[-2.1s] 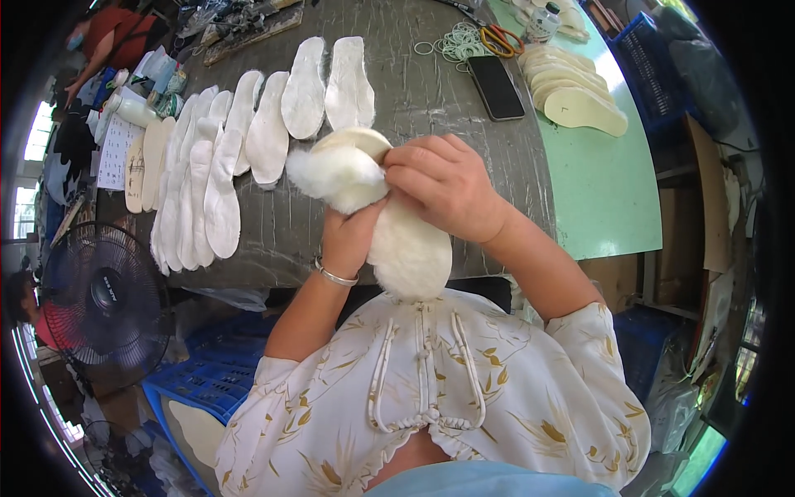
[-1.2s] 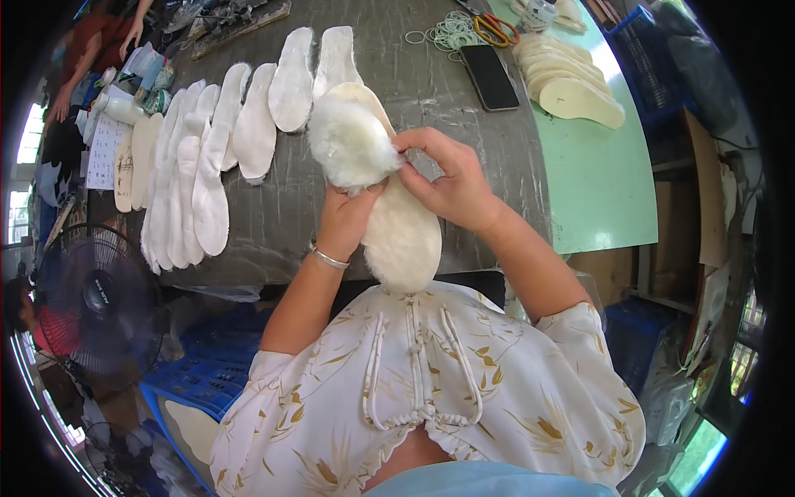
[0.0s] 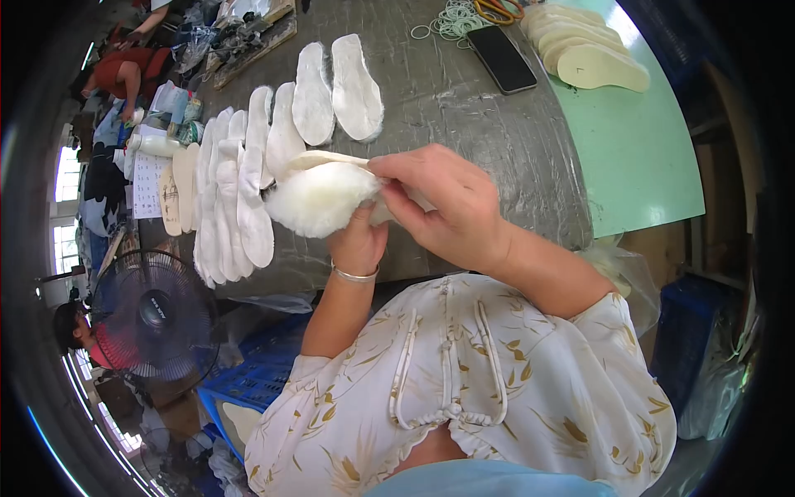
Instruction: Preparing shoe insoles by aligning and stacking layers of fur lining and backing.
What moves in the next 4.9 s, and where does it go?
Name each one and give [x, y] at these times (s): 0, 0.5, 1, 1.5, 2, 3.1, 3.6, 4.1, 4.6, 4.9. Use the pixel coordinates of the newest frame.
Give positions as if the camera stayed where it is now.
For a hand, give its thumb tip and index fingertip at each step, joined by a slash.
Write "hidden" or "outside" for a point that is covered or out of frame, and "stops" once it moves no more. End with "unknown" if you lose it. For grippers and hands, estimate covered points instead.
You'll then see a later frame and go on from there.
white fur insole with cream backing: [348, 194] [368, 194] [392, 187] [417, 164] [367, 234] [373, 240] [370, 246] [365, 251] [373, 240] [404, 208]
left hand: [367, 201]/[346, 164] [390, 199]/[369, 167] [416, 184]/[408, 153] [418, 194]/[415, 168] [401, 217]/[401, 204] [431, 222]/[417, 216] [424, 223]/[417, 216] [404, 238]/[402, 224] [407, 232]/[407, 209] [403, 209]/[420, 180]
right hand: [391, 188]/[377, 169] [410, 178]/[394, 157] [422, 178]/[420, 164] [457, 137]/[451, 84] [434, 212]/[406, 180] [454, 194]/[455, 187] [444, 209]/[432, 196] [434, 220]/[424, 209] [448, 206]/[439, 196] [477, 192]/[452, 155]

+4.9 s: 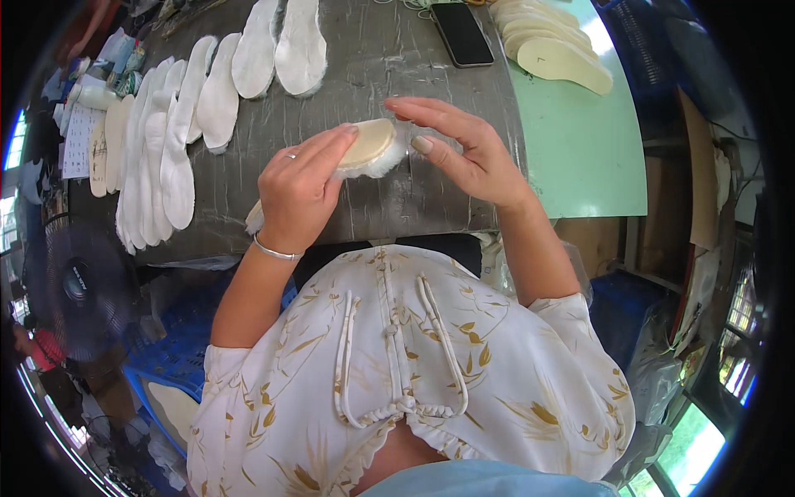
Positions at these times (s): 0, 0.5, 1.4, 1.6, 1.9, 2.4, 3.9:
white fur insole with cream backing: [333, 164] [377, 170] [364, 167] [360, 167] [363, 175] [358, 181] [443, 155]
left hand: [331, 165]/[354, 135] [342, 171]/[374, 147] [350, 168]/[354, 138] [353, 167]/[343, 139] [354, 178]/[342, 142] [351, 178]/[340, 146] [398, 103]/[418, 63]
right hand: [415, 153]/[394, 111] [430, 167]/[413, 142] [401, 159]/[411, 151] [400, 159]/[405, 147] [420, 154]/[415, 140] [405, 167]/[419, 159] [480, 166]/[471, 142]

